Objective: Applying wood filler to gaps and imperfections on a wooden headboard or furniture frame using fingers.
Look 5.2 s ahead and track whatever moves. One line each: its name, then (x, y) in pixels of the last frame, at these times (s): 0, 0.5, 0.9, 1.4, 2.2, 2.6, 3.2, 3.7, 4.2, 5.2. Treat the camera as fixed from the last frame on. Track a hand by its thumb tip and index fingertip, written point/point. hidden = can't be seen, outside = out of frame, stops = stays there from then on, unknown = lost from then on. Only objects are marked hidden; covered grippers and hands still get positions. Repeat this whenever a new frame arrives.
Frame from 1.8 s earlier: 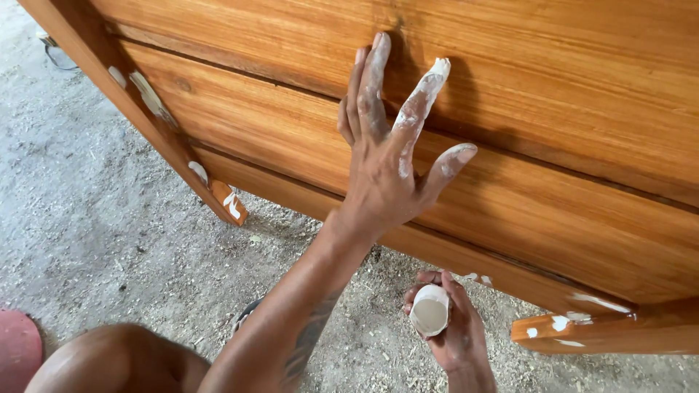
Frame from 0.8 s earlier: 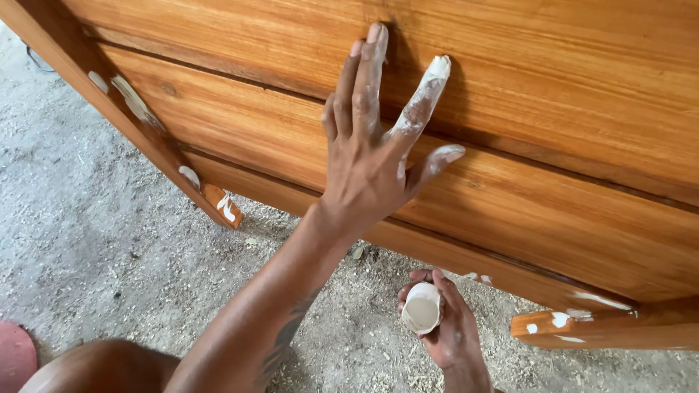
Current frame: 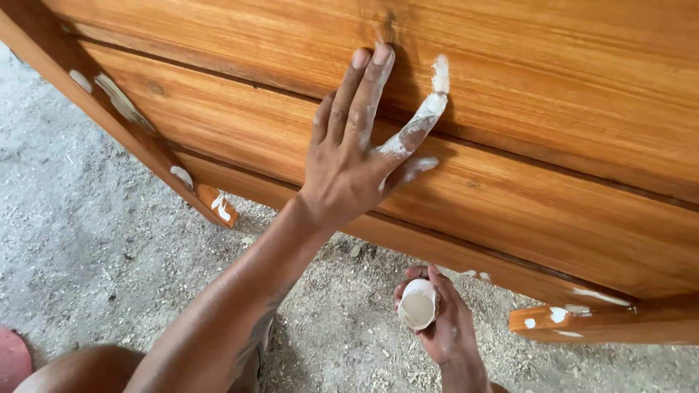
small white cup of wood filler: (417, 305) (417, 305) (413, 302) (409, 297) (404, 298) (393, 305) (386, 298) (412, 305) stops
left hand: (436, 157)/(442, 104) (439, 158)/(440, 103) (454, 139)/(445, 68) (439, 136)/(436, 84) (372, 321)/(359, 310) (355, 316)/(355, 316) (350, 327)/(361, 273) (176, 184)/(250, 140) outside (277, 4)/outside
right hand: (438, 268)/(411, 276) (436, 268)/(410, 276) (432, 264)/(408, 274) (422, 258)/(401, 269) (418, 263)/(395, 268) (409, 281)/(401, 284) (405, 265)/(383, 268) (436, 273)/(404, 276) stops

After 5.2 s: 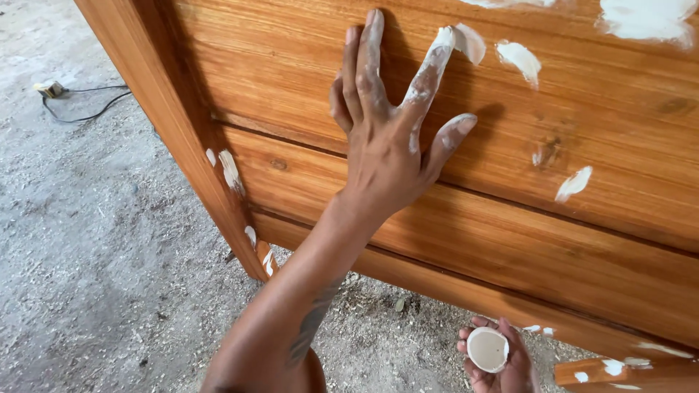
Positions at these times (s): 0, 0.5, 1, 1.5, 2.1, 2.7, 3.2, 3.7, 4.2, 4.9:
small white cup of wood filler: (487, 349) (495, 345) (501, 338) (495, 333) (488, 332) (475, 326) (469, 332) (460, 340) (442, 357) (445, 359)
left hand: (468, 118)/(444, 54) (457, 178)/(456, 122) (337, 103)/(268, 60) (348, 126)/(318, 84) (322, 100)/(276, 54) (367, 226)/(365, 186) (433, 332)/(440, 302) (437, 385)/(445, 349) outside/(427, 378) (450, 376)/(451, 364)
right hand: (506, 321)/(476, 324) (513, 318)/(481, 320) (515, 310)/(484, 314) (510, 304)/(478, 307) (505, 311)/(474, 316) (490, 302)/(462, 308) unknown

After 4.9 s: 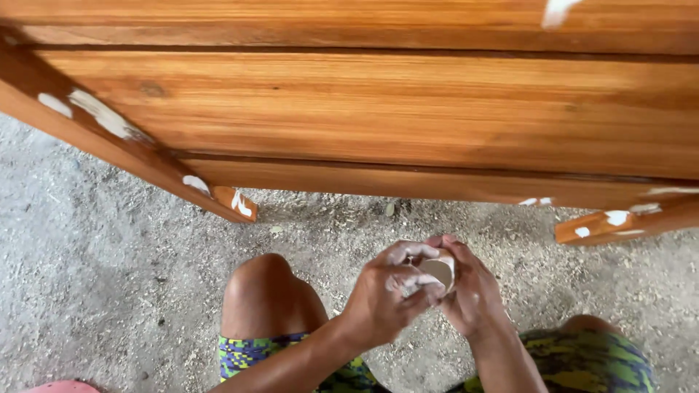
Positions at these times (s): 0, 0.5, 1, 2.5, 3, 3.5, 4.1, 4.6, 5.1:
small white cup of wood filler: (436, 274) (447, 271) (476, 278) hidden hidden hidden (406, 298) (420, 319) (426, 334)
left hand: (443, 292)/(442, 279) (449, 282)/(451, 272) (481, 293)/(477, 282) unknown
right hand: (454, 241)/(429, 247) (464, 236)/(437, 242) (490, 244)/(463, 247) (580, 140)/(686, 143) (517, 116)/(652, 88) (477, 114)/(580, 64) (446, 114)/(502, 53) (202, 186)/(165, 142) (173, 137)/(159, 74)

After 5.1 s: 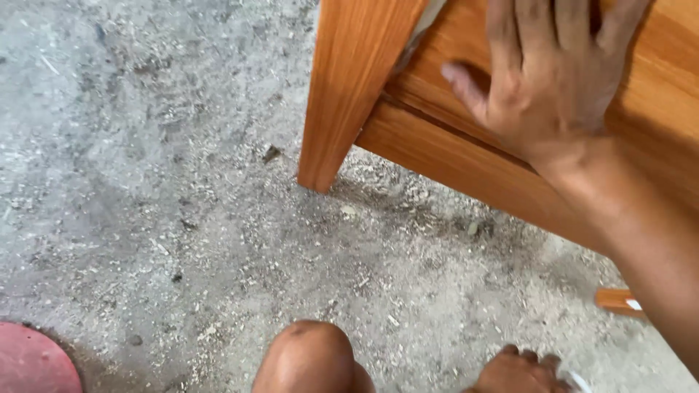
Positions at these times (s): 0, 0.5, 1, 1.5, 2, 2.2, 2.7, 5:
small white cup of wood filler: (572, 383) (566, 386) (551, 383) outside outside outside outside hidden
left hand: outside/(547, 383) outside/(539, 386) outside/(532, 392) outside outside outside/(539, 392) outside unknown
right hand: (459, 72)/outside (472, 110)/(492, 15) (433, 142)/(431, 86) (454, 150)/(451, 86) outside outside outside (647, 198)/outside

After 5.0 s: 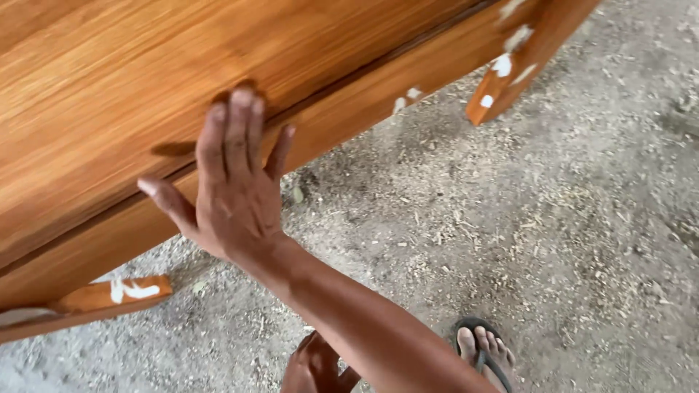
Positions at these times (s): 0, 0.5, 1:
right hand: (154, 189)/(222, 112) outside outside

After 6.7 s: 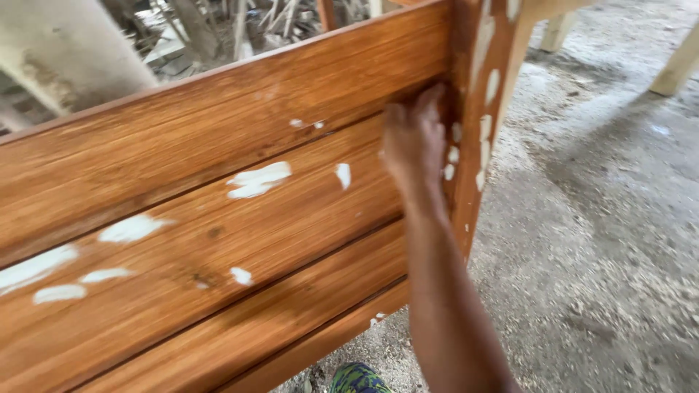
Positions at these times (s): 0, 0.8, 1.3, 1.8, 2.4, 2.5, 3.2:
small white cup of wood filler: hidden hidden outside (300, 392) outside outside outside
right hand: (394, 110)/(437, 88) (463, 144)/(470, 135) unknown

